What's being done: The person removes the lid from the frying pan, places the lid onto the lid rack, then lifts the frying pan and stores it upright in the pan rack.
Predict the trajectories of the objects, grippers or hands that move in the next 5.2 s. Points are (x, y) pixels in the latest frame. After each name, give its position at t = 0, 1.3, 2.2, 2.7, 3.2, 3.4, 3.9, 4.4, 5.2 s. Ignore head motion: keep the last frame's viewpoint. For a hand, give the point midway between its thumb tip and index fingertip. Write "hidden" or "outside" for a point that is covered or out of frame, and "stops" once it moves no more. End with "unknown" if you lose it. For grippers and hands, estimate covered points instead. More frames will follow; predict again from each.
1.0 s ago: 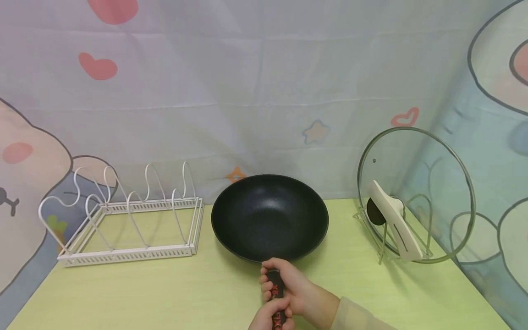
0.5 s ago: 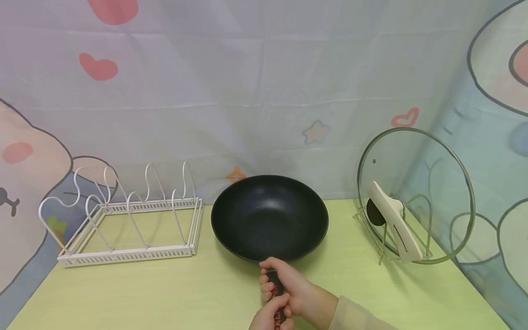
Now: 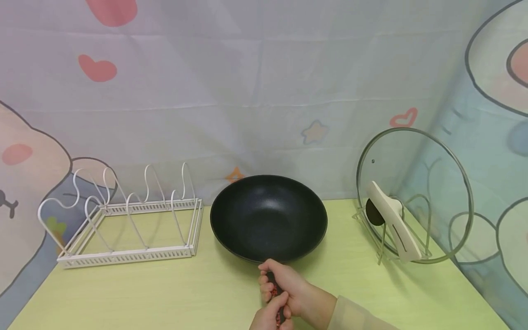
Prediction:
black frying pan: (269, 220) (267, 211) (266, 208) (265, 205) (264, 201) (264, 198) (263, 192) (263, 189) (263, 185)
left hand: (283, 295) (286, 292) (284, 288) (282, 285) (282, 281) (281, 280) (281, 277) (279, 276) (277, 275)
right hand: (261, 265) (260, 259) (255, 255) (253, 255) (251, 256) (251, 256) (251, 254) (250, 252) (247, 250)

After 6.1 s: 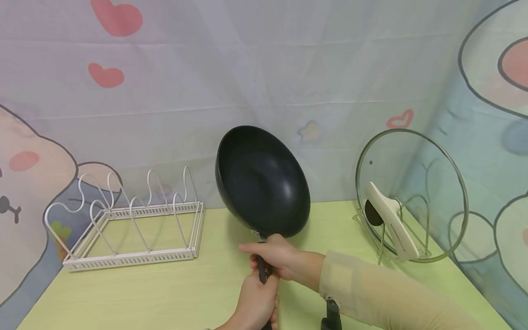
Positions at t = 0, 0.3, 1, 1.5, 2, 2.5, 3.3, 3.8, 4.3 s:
black frying pan: (263, 184) (262, 184) (262, 180) (263, 182) (263, 182) (261, 179) (258, 169) (255, 165) (253, 162)
right hand: (244, 247) (249, 250) (249, 242) (250, 243) (250, 243) (253, 240) (253, 236) (251, 232) (249, 229)

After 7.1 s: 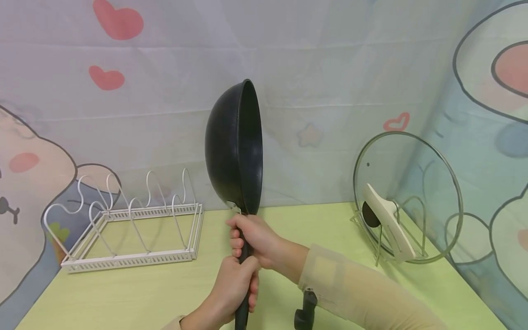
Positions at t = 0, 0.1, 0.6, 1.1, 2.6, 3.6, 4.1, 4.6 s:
black frying pan: (235, 150) (234, 149) (229, 147) (225, 144) (212, 138) (199, 133) (196, 131) (192, 130)
left hand: (257, 269) (256, 269) (253, 267) (250, 265) (242, 261) (232, 258) (229, 258) (225, 258)
right hand: (233, 224) (232, 224) (229, 223) (225, 222) (215, 220) (205, 219) (202, 218) (198, 219)

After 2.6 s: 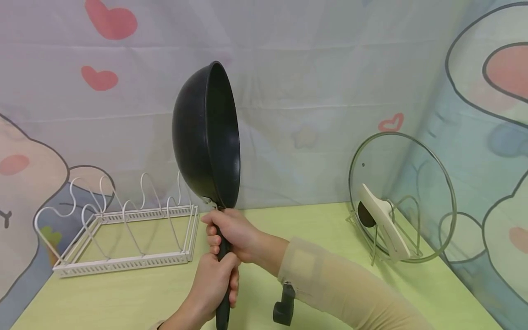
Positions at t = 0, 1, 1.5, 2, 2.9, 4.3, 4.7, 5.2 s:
black frying pan: (207, 139) (194, 134) (190, 132) (186, 131) (172, 129) (145, 122) (140, 120) (133, 121)
left hand: (238, 262) (228, 260) (225, 260) (221, 260) (215, 260) (205, 255) (202, 254) (197, 255)
right hand: (210, 222) (200, 221) (197, 220) (193, 221) (184, 223) (171, 223) (168, 222) (162, 223)

